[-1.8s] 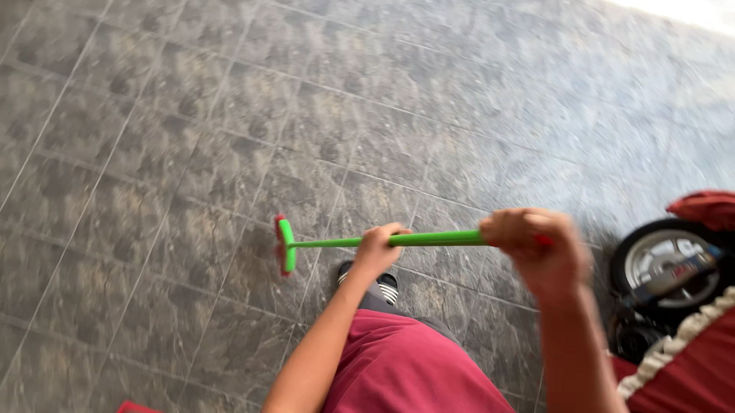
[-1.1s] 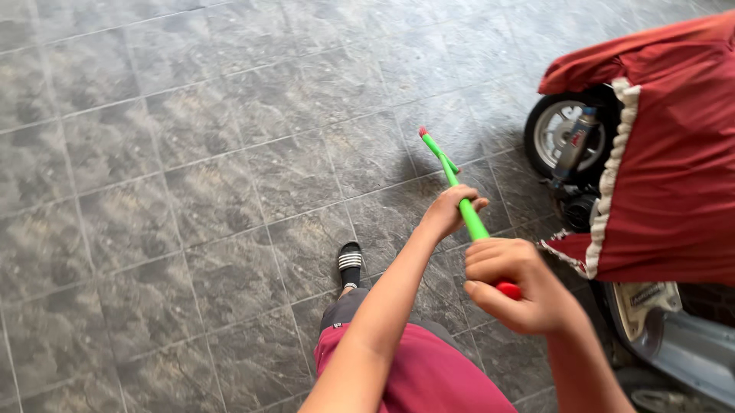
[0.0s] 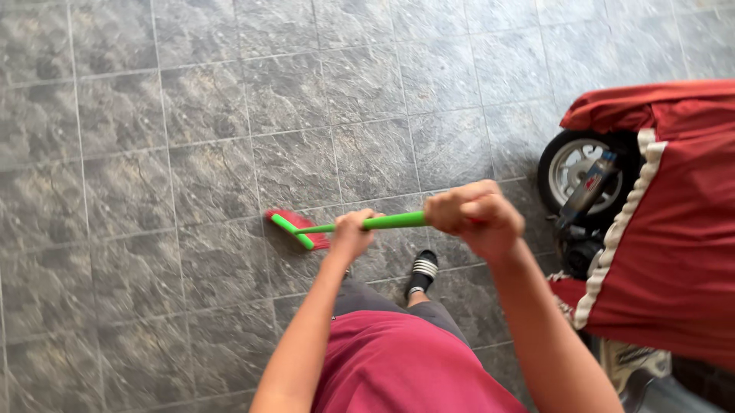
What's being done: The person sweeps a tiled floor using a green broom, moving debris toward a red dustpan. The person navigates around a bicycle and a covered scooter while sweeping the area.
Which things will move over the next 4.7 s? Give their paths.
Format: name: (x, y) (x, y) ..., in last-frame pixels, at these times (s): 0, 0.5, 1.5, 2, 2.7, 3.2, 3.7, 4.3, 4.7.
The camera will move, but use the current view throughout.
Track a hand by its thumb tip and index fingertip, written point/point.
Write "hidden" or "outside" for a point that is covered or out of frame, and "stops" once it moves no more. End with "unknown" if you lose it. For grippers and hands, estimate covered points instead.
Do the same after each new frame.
green broom with red bristles: (332, 227) (390, 241) (563, 298) (399, 345) (632, 297) (549, 319) outside (575, 358) (625, 230)
left hand: (378, 220)/(378, 219) (409, 226)/(404, 224) (543, 272)/(542, 266) (419, 301)/(415, 298) (650, 242)/(639, 250) (572, 261)/(562, 267) (410, 350)/(407, 357) (574, 281)/(575, 273) (604, 204)/(599, 203)
right hand: (474, 208)/(478, 228) (553, 206)/(551, 229) (722, 385)/(715, 384) (541, 300)/(532, 316) outside outside (531, 389)/(537, 406) outside outside

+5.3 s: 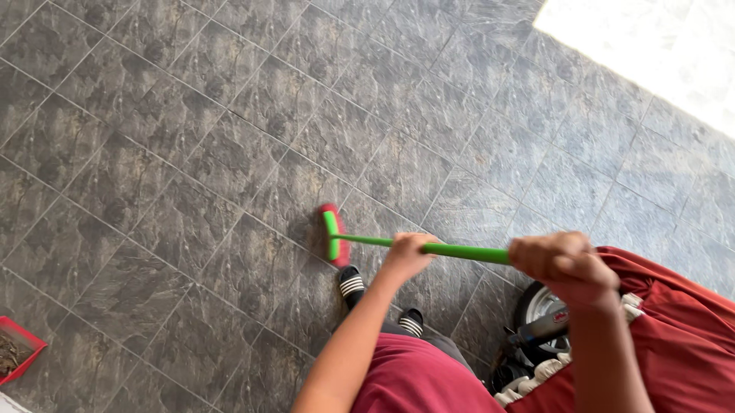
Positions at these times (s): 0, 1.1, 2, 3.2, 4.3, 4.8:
green broom with red bristles: (388, 242) (493, 180) (519, 115) (358, 103) (607, 20) (520, 12)
left hand: (437, 249)/(434, 249) (542, 199)/(529, 206) (551, 144)/(552, 144) (379, 118)/(377, 121) (619, 63)/(621, 64) (546, 38)/(543, 41)
right hand: (567, 259)/(568, 279) (722, 187)/outside (721, 96)/(716, 117) (479, 16)/(478, 47) outside outside

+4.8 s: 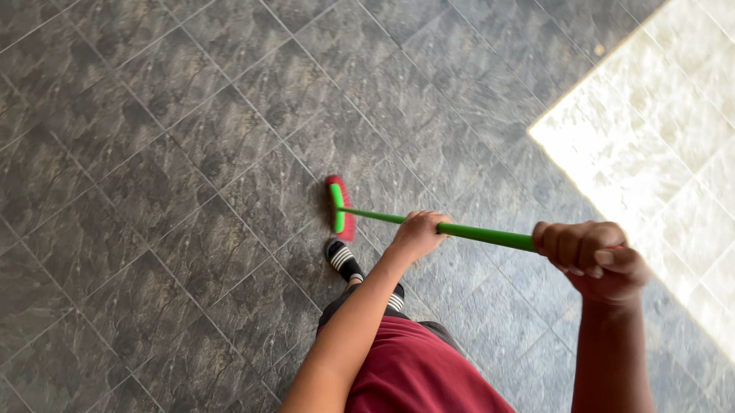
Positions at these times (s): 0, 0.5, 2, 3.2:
green broom with red bristles: (401, 219) (252, 207) (495, 119) (193, 167)
left hand: (450, 232)/(448, 231) (304, 197)/(301, 204) (497, 134)/(503, 132) (252, 164)/(250, 170)
right hand: (605, 252)/(602, 272) (355, 171)/(359, 199) (597, 100)/(602, 109) (281, 96)/(270, 127)

